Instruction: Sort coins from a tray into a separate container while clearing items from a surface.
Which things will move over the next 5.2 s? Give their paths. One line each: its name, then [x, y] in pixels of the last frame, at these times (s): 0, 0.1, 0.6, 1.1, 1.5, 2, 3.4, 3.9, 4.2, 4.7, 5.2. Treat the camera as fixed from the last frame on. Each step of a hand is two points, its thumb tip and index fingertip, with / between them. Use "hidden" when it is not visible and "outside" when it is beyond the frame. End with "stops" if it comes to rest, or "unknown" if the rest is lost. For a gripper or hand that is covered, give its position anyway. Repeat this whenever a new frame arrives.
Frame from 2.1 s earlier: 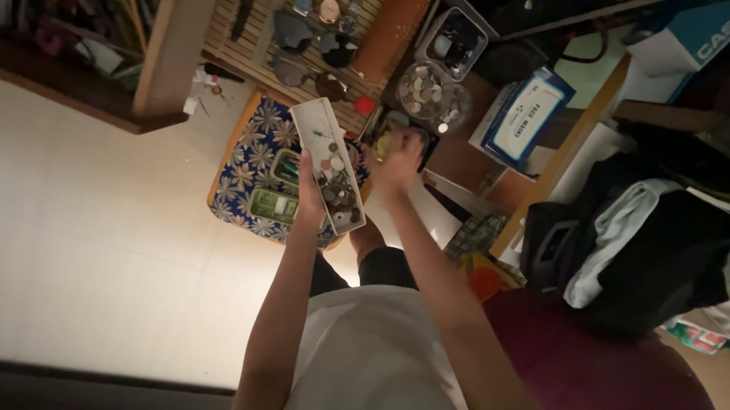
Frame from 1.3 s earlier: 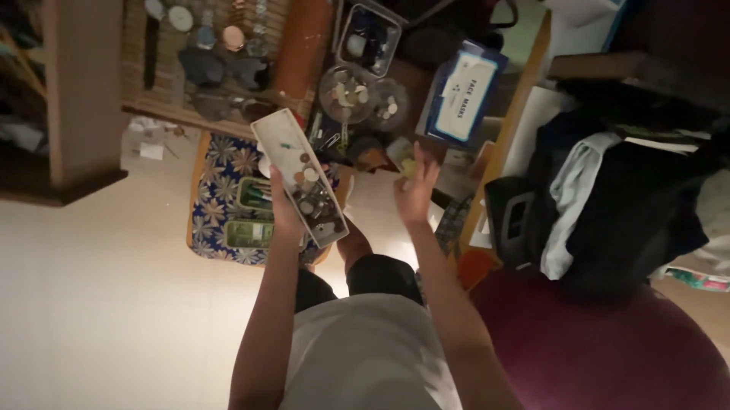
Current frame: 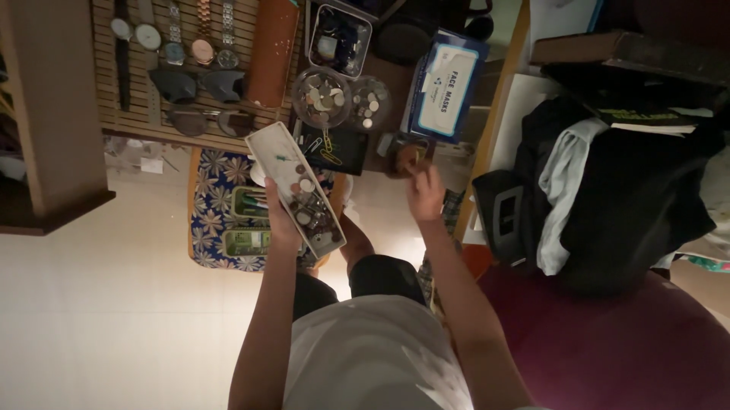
long white rectangular tray: [297, 189] [297, 190] [299, 190] [302, 187] [298, 184] [291, 182] [306, 174] [323, 182] [329, 183] [316, 184] [323, 173]
small green clip: [281, 157] [282, 160] [284, 159] [284, 155] [282, 153] [268, 150] hidden hidden hidden hidden hidden
left hand: [264, 180]/[307, 170] [263, 180]/[307, 170] [265, 181]/[307, 172] [268, 180]/[303, 166] [266, 180]/[283, 162] [254, 174]/[289, 155] [268, 167]/[288, 151] [292, 171]/[309, 157] [299, 172]/[314, 163] [284, 175]/[313, 161] [289, 165]/[308, 150]
right hand: [411, 178]/[412, 171] [412, 172]/[409, 162] [420, 170]/[418, 157] [355, 178]/[355, 162] [309, 194]/[293, 181] [324, 142]/[320, 129] [345, 133]/[350, 125] [312, 150]/[312, 133] [315, 157]/[307, 135] [350, 156]/[352, 134] [325, 171]/[315, 163]

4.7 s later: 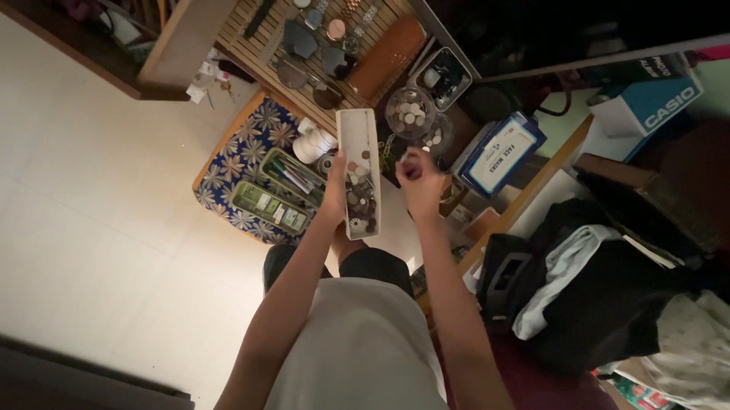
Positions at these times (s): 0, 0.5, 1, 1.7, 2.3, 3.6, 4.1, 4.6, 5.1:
long white rectangular tray: [359, 173] [367, 167] [373, 164] [367, 159] [368, 151] [363, 132] [361, 139] [370, 150] [340, 163]
left hand: [340, 151]/[363, 154] [346, 146]/[362, 143] [353, 141]/[363, 131] [343, 136]/[366, 134] [344, 128]/[368, 124] [339, 129]/[353, 114] [336, 133]/[355, 130] [343, 135]/[369, 133] [316, 144]/[355, 152]
right hand: [399, 164]/[410, 147] [381, 164]/[379, 153] [370, 165]/[368, 156] [428, 106]/[427, 105] [381, 132]/[382, 128] [375, 171]/[373, 154] [370, 167]/[369, 158] [397, 164]/[394, 155] [402, 161]/[400, 153]

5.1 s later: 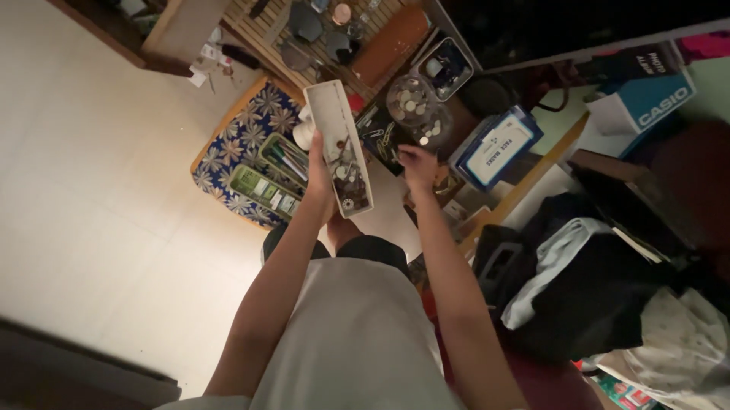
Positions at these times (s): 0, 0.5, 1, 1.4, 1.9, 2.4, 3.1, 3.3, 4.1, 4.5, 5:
long white rectangular tray: [339, 149] [356, 145] [364, 139] [364, 139] [347, 144] [356, 137] [365, 138] stops
left hand: [316, 129]/[355, 139] [331, 129]/[365, 131] [339, 120]/[357, 114] [340, 118]/[359, 113] [321, 124]/[360, 126] [331, 118]/[365, 118] [341, 117]/[355, 110] [341, 116]/[361, 111] [341, 110]/[366, 111] [344, 113]/[370, 119] [344, 113]/[362, 114]
right hand: [401, 153]/[399, 146] [376, 157]/[379, 153] [372, 162]/[367, 148] [366, 162]/[369, 147] [406, 154]/[411, 145] [390, 160]/[383, 148] [378, 176]/[373, 164] [377, 173]/[374, 166] [367, 177]/[365, 172] [372, 176]/[368, 174] [384, 174]/[372, 167]

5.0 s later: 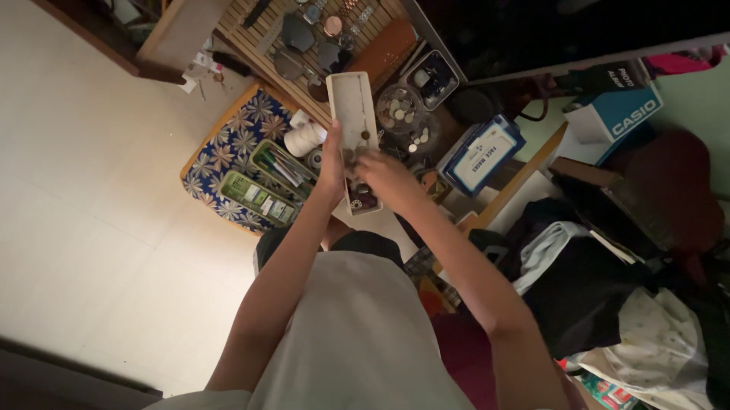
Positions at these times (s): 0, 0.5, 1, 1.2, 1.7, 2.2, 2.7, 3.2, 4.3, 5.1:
long white rectangular tray: [355, 142] [336, 146] [338, 145] [351, 143] [336, 143] [337, 136] [344, 130] [349, 131] [354, 130] [330, 128]
left hand: [333, 121]/[351, 122] [315, 127]/[345, 129] [315, 128]/[349, 132] [326, 124]/[362, 127] [313, 124]/[350, 129] [310, 116]/[350, 118] [323, 110]/[352, 116] [328, 112]/[358, 115] [334, 115]/[365, 120] [304, 112]/[340, 113]
right hand: [372, 180]/[361, 173] [392, 155]/[395, 150] [416, 143]/[415, 135] [376, 154]/[374, 134] [398, 149]/[403, 139] [370, 164]/[365, 155] [354, 178]/[348, 169] [364, 176]/[363, 166] [374, 176]/[370, 165] [352, 174]/[342, 164]

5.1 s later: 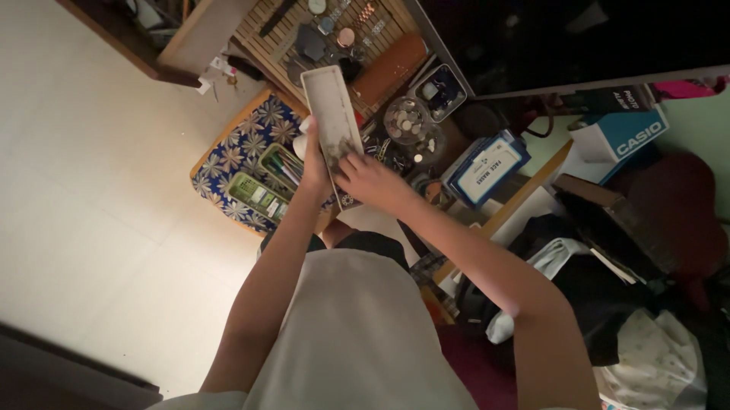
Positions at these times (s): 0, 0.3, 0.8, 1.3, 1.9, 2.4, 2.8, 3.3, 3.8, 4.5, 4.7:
long white rectangular tray: [335, 136] [340, 135] [338, 140] [337, 142] [357, 137] [354, 134] [356, 136] [348, 132] [348, 131] [331, 136] [341, 128]
left hand: [310, 119]/[345, 122] [314, 115]/[347, 123] [316, 118]/[351, 122] [309, 125]/[347, 127] [334, 110]/[350, 109] [334, 108]/[351, 112] [338, 109]/[362, 115] [330, 113]/[354, 119] [323, 111]/[360, 119] [304, 117]/[343, 118] [313, 116]/[350, 118]
right hand: [354, 182]/[345, 172] [357, 173]/[346, 163] [364, 152]/[355, 142] [396, 165]/[396, 157] [367, 199]/[354, 189] [361, 195]/[345, 185] [365, 194]/[349, 186] [370, 194]/[360, 179] [405, 172]/[403, 161] [416, 158]/[413, 154] [391, 175]/[387, 165]

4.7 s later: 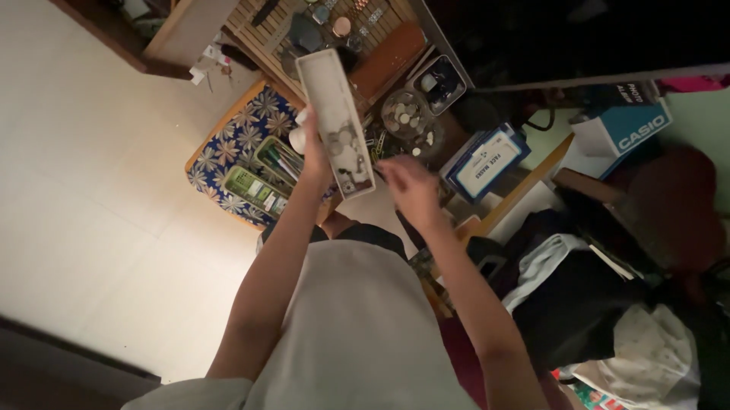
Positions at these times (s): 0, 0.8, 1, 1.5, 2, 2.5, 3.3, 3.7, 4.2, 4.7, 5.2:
long white rectangular tray: [336, 123] [336, 121] [333, 117] [323, 126] [328, 122] [317, 125] [317, 126] [317, 127] [345, 123] [349, 120] [340, 120]
left hand: [307, 111]/[346, 112] [312, 108]/[345, 99] [307, 108]/[342, 103] [294, 114]/[335, 112] [297, 110]/[337, 104] [289, 112]/[330, 110] [285, 112]/[331, 109] [285, 109]/[326, 109] [321, 103]/[342, 103] [325, 97]/[345, 94] [315, 98]/[348, 101]
right hand: [388, 171]/[384, 161] [353, 194]/[349, 184] [353, 191]/[350, 180] [393, 165]/[396, 160] [379, 159]/[378, 152] [388, 144]/[389, 138] [396, 147]/[395, 141] [389, 144]/[386, 139] [369, 181]/[361, 175] [361, 193]/[352, 187] [350, 191]/[346, 181]

